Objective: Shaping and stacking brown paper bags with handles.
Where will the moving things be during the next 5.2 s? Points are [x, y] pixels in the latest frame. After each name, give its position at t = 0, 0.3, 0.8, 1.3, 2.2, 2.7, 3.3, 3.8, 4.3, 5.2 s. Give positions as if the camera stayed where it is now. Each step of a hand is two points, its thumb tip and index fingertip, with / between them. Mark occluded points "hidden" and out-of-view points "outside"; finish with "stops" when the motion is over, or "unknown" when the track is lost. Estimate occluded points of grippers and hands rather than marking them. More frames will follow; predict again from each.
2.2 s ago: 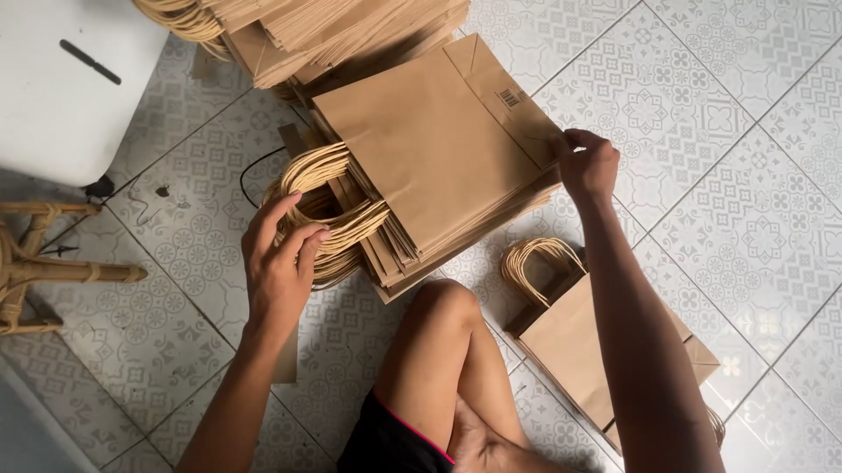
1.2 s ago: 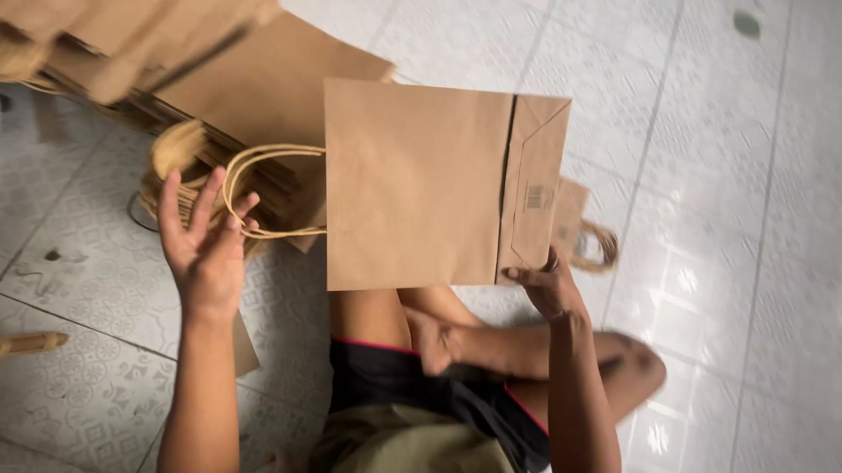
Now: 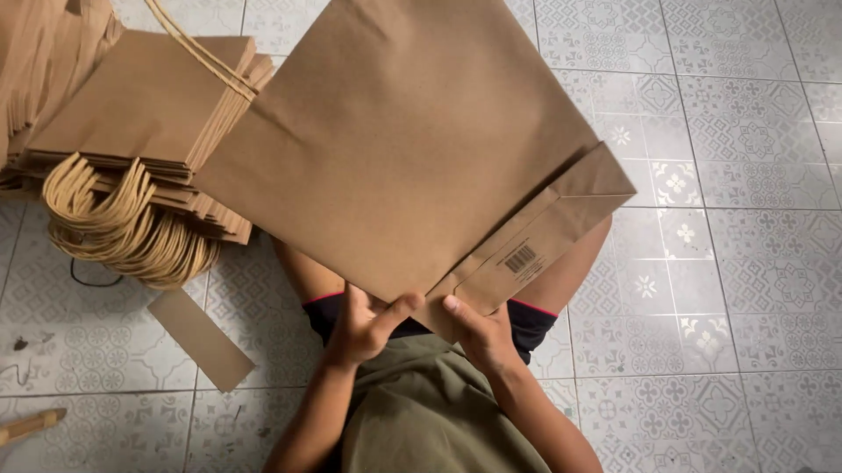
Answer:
brown paper bag with handles: [414, 158] [414, 184] [441, 199] [430, 199] [409, 203] [414, 224] [422, 235] [414, 246] [393, 237] [335, 242]
left hand: [412, 308]/[377, 238] [395, 296]/[367, 231] [387, 313]/[351, 242] [371, 305]/[333, 232] [349, 314]/[312, 248] [353, 321]/[316, 248] [366, 330]/[327, 246] [375, 312]/[395, 293] [376, 313]/[406, 299] [435, 352]/[452, 338]
right hand: [439, 295]/[455, 264] [508, 265]/[512, 243] [490, 279]/[521, 252] [486, 283]/[514, 260] [497, 284]/[525, 256] [542, 272]/[546, 254] [567, 252]/[545, 235] [433, 359]/[437, 288] [415, 365]/[422, 300] [445, 316]/[459, 284]

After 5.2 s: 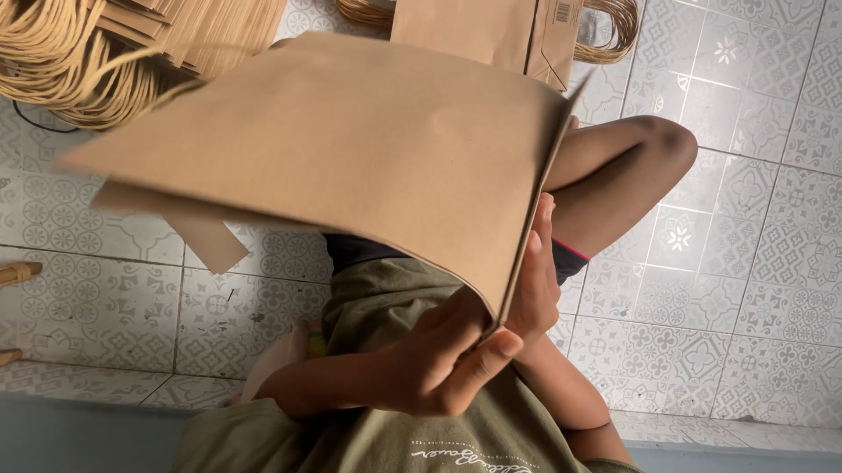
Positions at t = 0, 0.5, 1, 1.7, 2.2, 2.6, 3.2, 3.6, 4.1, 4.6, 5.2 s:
brown paper bag with handles: [375, 151] [447, 173] [437, 133] [608, 37] [583, 72] [645, 125] [625, 85] [531, 71] [507, 99] [515, 90] [477, 112]
left hand: [502, 340]/[520, 318] [475, 329]/[520, 286] [311, 217]/[347, 167] [490, 126]/[371, 17] [545, 170]/[506, 163] [520, 194]/[508, 108] [461, 172]/[391, 71] [368, 132]/[356, 65] [401, 138]/[350, 99] [392, 165]/[400, 113] [377, 139]/[368, 133]
right hand: [505, 276]/[536, 243] [501, 340]/[530, 263] [647, 237]/[621, 161] [637, 154]/[805, 161] [626, 160]/[748, 162] [691, 108]/[659, 52] [707, 97]/[698, 85] [694, 92]/[690, 88] [624, 109]/[629, 98] [631, 119]/[667, 90] [613, 123]/[696, 59]

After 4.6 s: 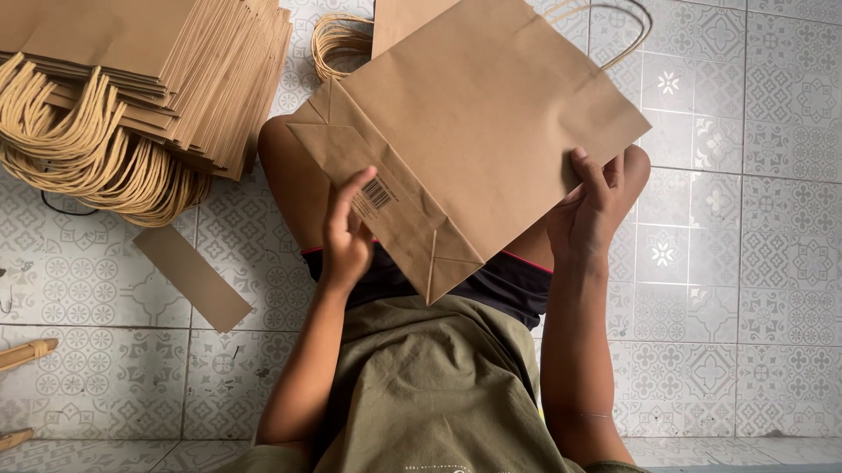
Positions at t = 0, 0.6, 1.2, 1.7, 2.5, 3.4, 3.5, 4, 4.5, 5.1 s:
brown paper bag with handles: [471, 138] [441, 159] [449, 156] [470, 133] [422, 118] [420, 97] [410, 100] [449, 115] [461, 133] [467, 131]
left hand: [374, 212]/[374, 167] [359, 191]/[351, 186] [341, 153]/[340, 147] [373, 154]/[319, 106] [437, 150]/[402, 111] [447, 177]/[428, 119] [451, 179]/[430, 117] [432, 176]/[429, 147] [399, 159]/[399, 131] [368, 156]/[375, 104]
right hand: [575, 151]/[602, 124] [558, 156]/[614, 98] [582, 162]/[605, 128] [560, 172]/[618, 124] [437, 229]/[430, 225] [434, 201]/[446, 132] [440, 197]/[445, 132] [450, 184]/[471, 122] [514, 179]/[511, 145] [530, 174]/[535, 128]

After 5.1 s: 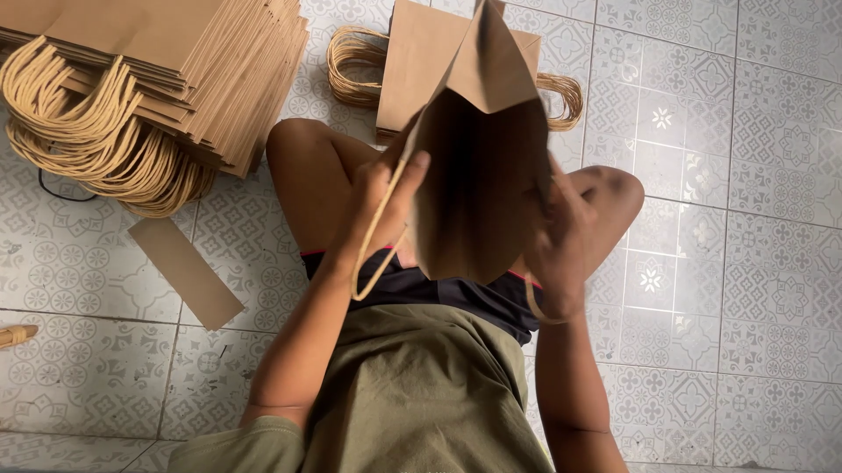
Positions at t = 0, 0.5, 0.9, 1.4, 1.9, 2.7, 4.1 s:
brown paper bag with handles: [480, 151] [451, 138] [418, 179] [485, 25] [448, 9] [451, 12] [450, 65]
brown paper bag with handles: [105, 29] [105, 29] [105, 29] [105, 29] [105, 29] [105, 29] [163, 8]
left hand: [385, 167]/[396, 119] [300, 183]/[317, 163] [284, 171]/[309, 160] [325, 57]/[324, 68] [334, 39]/[330, 24] [355, 39]/[360, 25] [17, 98]/outside
right hand: [535, 196]/[544, 153] [553, 134]/[574, 101] [482, 171]/[476, 173] [544, 65]/[562, 52] [524, 66]/[545, 50] [503, 74]/[542, 54] outside

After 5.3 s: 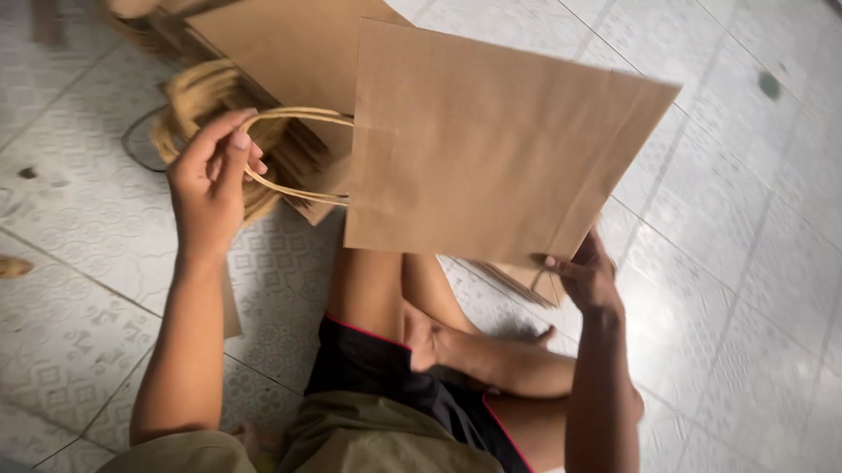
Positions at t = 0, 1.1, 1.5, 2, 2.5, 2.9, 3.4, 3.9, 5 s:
brown paper bag with handles: [493, 151] [481, 328] [479, 332] [483, 327] [493, 346] [505, 347] [488, 342] [485, 344] [480, 346]
left hand: [238, 134]/[248, 113] [332, 174]/[337, 170] [336, 179]/[345, 178] [333, 180]/[349, 179] [334, 217]/[347, 218] [349, 228]/[360, 216] [373, 244]/[386, 254] [411, 300]/[401, 275] outside/[488, 453]
right hand: [539, 265]/[567, 206] [561, 392]/[544, 366] [550, 411]/[542, 376] [553, 391]/[539, 388] [546, 413]/[546, 409] [573, 409]/[559, 415] [594, 416]/[581, 409] [539, 400]/[564, 377] [581, 451]/[612, 423]

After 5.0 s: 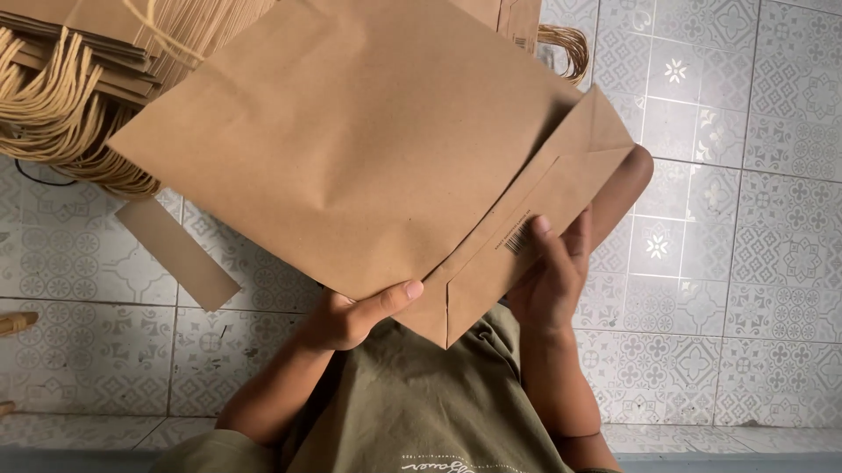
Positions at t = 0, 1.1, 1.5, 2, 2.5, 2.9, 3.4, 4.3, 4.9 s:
brown paper bag with handles: [382, 158] [404, 152] [402, 155] [401, 154] [401, 157] [389, 159] [396, 158] [448, 189] [400, 214]
left hand: [411, 287]/[422, 254] [377, 274]/[393, 220] [368, 270]/[380, 218] [369, 271]/[380, 221] [365, 276]/[373, 225] [358, 275]/[366, 220] [373, 272]/[383, 222] [442, 308]/[456, 303] [446, 359]/[451, 310]
right hand: [545, 216]/[579, 174] [567, 206]/[586, 189] [582, 216]/[586, 211] [586, 227]/[584, 228] [641, 236]/[610, 234] [606, 233]/[583, 225] [572, 210]/[564, 214] [559, 192]/[604, 138] [525, 227]/[522, 186]

